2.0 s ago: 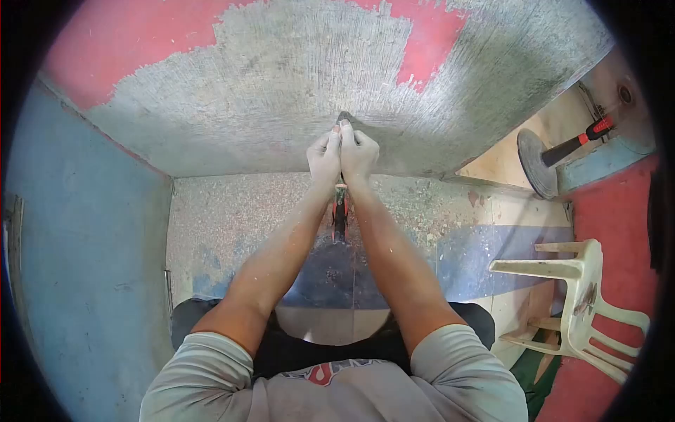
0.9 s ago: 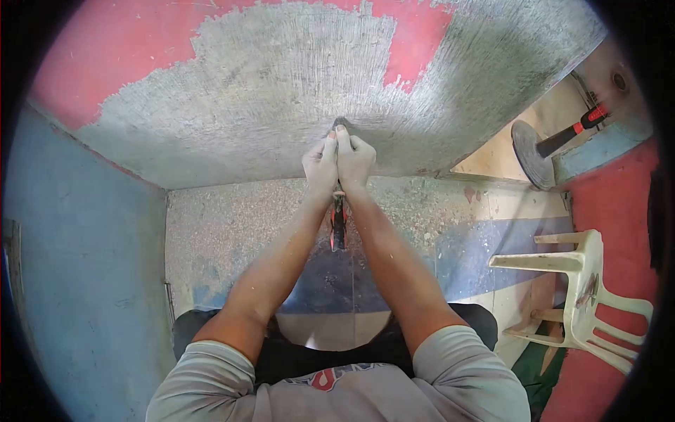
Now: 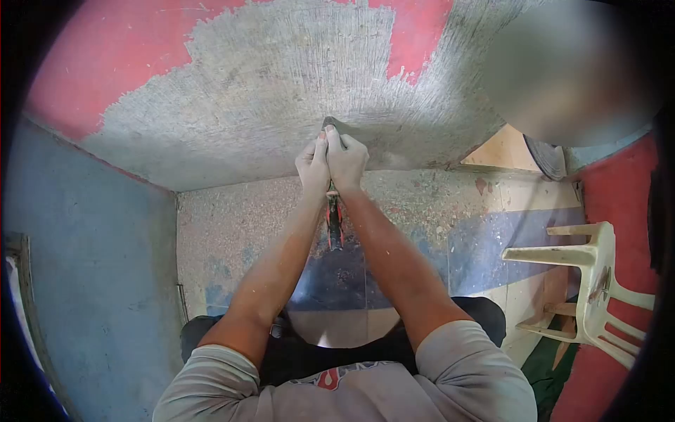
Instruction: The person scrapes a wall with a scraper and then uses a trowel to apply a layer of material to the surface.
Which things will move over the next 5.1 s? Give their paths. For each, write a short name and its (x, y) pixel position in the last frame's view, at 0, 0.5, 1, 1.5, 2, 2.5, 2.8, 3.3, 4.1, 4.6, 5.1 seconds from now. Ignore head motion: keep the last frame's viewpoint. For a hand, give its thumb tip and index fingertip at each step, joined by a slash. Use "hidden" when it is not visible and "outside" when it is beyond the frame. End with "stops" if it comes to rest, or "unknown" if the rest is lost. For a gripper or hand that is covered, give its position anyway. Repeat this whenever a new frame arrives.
metal trowel with orange and black handle: (332, 190) (333, 179) (361, 189) (374, 189) (376, 186) (390, 213) (385, 219) (366, 204) (354, 219) (348, 205) (354, 206)
left hand: (321, 137)/(333, 142) (319, 124)/(332, 131) (354, 135)/(362, 141) (366, 137)/(374, 146) (372, 133)/(378, 141) (366, 168)/(375, 173) (373, 174)/(383, 184) (338, 175)/(350, 173) (343, 186)/(348, 192) (341, 172)/(344, 175) (339, 174)/(345, 172)
right hand: (331, 129)/(336, 149) (330, 112)/(336, 133) (363, 127)/(367, 148) (376, 129)/(377, 149) (380, 125)/(378, 146) (376, 165)/(377, 181) (383, 171)/(378, 184) (371, 204)/(365, 211) (358, 185)/(359, 186) (345, 170)/(346, 178) (349, 173)/(349, 174)

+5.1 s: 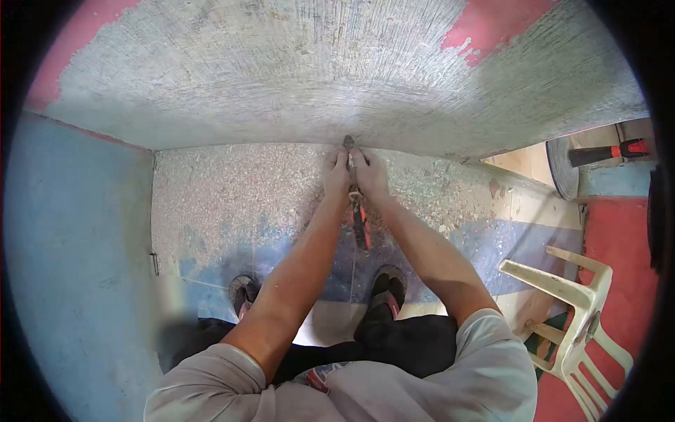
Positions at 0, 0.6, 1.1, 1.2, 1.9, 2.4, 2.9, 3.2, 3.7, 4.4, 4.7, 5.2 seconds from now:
metal trowel with orange and black handle: (354, 191) (376, 191) (377, 188) (371, 189) (352, 179) (372, 178) (363, 179) (368, 179) (383, 173) (398, 164) (399, 162) (379, 163)
left hand: (342, 150)/(349, 147) (356, 166)/(371, 164) (376, 188)/(383, 187) (369, 186)/(375, 186) (345, 177)/(357, 184) (364, 179)/(375, 191) (360, 175)/(371, 180) (359, 178)/(370, 187) (378, 169)/(390, 174) (388, 160)/(402, 168) (386, 158)/(400, 174) (374, 156)/(385, 166)
right hand: (354, 152)/(354, 151) (375, 150)/(365, 158) (361, 146)/(358, 153) (352, 146)/(350, 151) (346, 146)/(343, 153) (362, 144)/(357, 147) (362, 148)/(357, 152) (366, 153)/(355, 154) (383, 144)/(370, 148) (396, 134)/(383, 138) (396, 131)/(384, 137) (380, 139)/(368, 148)

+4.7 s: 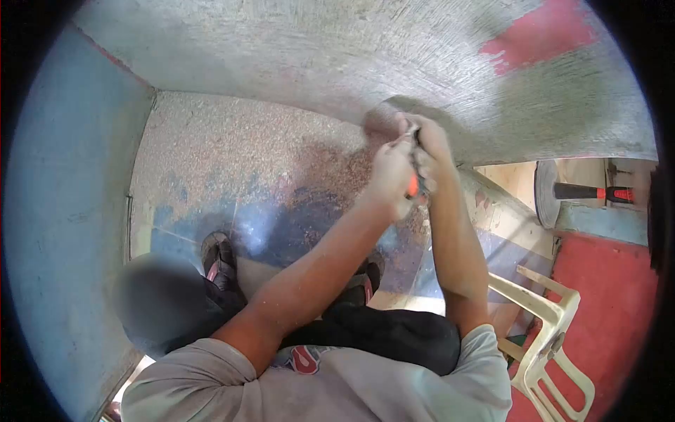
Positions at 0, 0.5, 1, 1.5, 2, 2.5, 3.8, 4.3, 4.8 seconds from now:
metal trowel with orange and black handle: (411, 141) (392, 138) (403, 141) (392, 138) (363, 141) (384, 136) (359, 108) (374, 100) (348, 114)
left hand: (404, 133)/(415, 148) (392, 128)/(400, 139) (401, 135)/(407, 144) (383, 133)/(388, 118) (361, 134)/(368, 127) (387, 133)/(392, 126) (365, 97)/(374, 100) (375, 93)/(383, 94) (351, 102)/(358, 104)
right hand: (411, 116)/(399, 118) (396, 119)/(383, 124) (401, 114)/(394, 118) (383, 116)/(371, 116) (368, 119)/(361, 126) (368, 163)/(394, 138) (371, 118)/(365, 114) (375, 111)/(362, 112) (349, 116)/(342, 118)

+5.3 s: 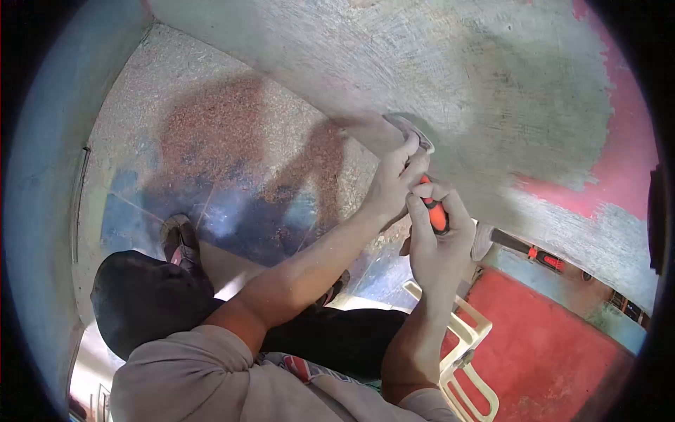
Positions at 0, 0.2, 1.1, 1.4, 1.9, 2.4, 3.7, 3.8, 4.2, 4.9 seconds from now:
metal trowel with orange and black handle: (423, 164) (407, 163) (399, 156) (412, 155) (385, 148) (393, 154) (394, 146) (374, 145) (397, 156) (430, 175)
left hand: (424, 153)/(429, 161) (407, 148)/(412, 155) (402, 142)/(407, 142) (412, 144)/(418, 146) (390, 139)/(395, 138) (395, 141)/(399, 144) (396, 137)/(400, 135) (380, 132)/(386, 132) (402, 138)/(408, 143) (425, 153)/(429, 148)
right hand: (415, 200)/(413, 198) (407, 190)/(408, 180) (395, 176)/(398, 168) (407, 182)/(412, 171) (386, 167)/(389, 158) (390, 181)/(394, 171) (388, 174)/(391, 166) (376, 170)/(380, 163) (401, 184)/(406, 178) (428, 213)/(437, 202)

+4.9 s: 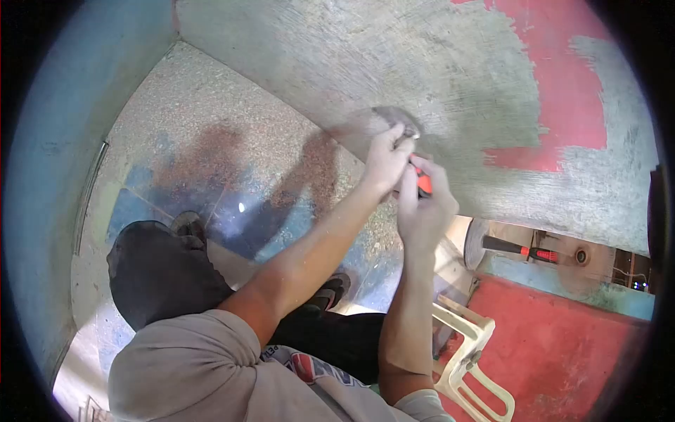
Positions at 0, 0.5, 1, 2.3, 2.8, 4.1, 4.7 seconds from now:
metal trowel with orange and black handle: (411, 149) (369, 131) (388, 132) (368, 113) (345, 124) (351, 114) (334, 118)
left hand: (407, 139)/(410, 136) (371, 127)/(376, 126) (388, 127)/(393, 128) (368, 107)/(371, 103) (349, 121)/(353, 113) (354, 110)/(356, 111) (336, 117)/(338, 112)
right hand: (412, 167)/(418, 158) (381, 152)/(385, 143) (387, 152)/(392, 142) (365, 133)/(367, 122) (345, 139)/(343, 127) (342, 134)/(343, 127) (323, 131)/(324, 119)

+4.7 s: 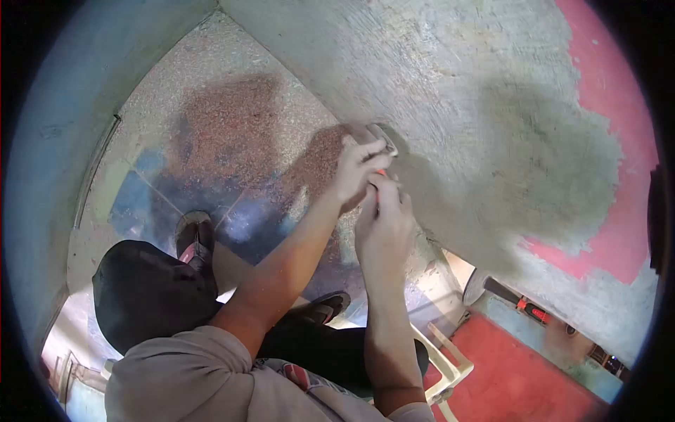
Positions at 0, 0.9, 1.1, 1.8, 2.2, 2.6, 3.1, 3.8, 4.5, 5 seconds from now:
metal trowel with orange and black handle: (385, 164) (371, 162) (364, 162) (386, 164) (400, 170) (396, 165) (400, 158) (380, 146) (402, 134) (392, 118)
left hand: (385, 156)/(387, 146) (375, 153)/(377, 148) (371, 155)/(374, 147) (395, 156)/(394, 160) (408, 161)/(412, 163) (407, 161)/(410, 160) (403, 149)/(405, 151) (385, 133)/(390, 127) (404, 126)/(400, 135) (399, 110)/(404, 112)
right hand: (371, 187)/(376, 173) (363, 190)/(362, 176) (360, 187)/(361, 174) (387, 189)/(386, 176) (394, 202)/(397, 186) (390, 199)/(392, 182) (391, 190)/(393, 174) (368, 180)/(371, 162) (390, 176)/(398, 155) (383, 159)/(386, 141)

